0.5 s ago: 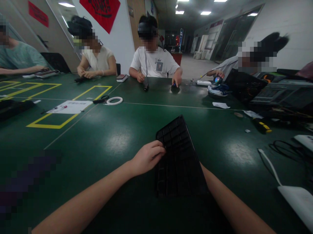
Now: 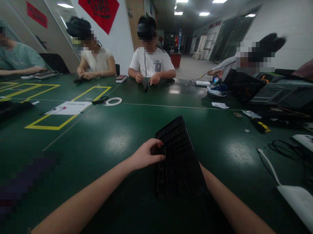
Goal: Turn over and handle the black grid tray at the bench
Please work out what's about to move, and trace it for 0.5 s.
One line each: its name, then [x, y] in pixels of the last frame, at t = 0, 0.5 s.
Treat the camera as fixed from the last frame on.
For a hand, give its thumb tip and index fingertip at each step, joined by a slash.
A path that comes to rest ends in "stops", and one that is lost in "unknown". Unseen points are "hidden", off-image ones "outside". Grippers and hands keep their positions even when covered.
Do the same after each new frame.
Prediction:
black grid tray: [179, 159] [167, 145]
left hand: [162, 156]/[163, 147] [155, 146]/[153, 140]

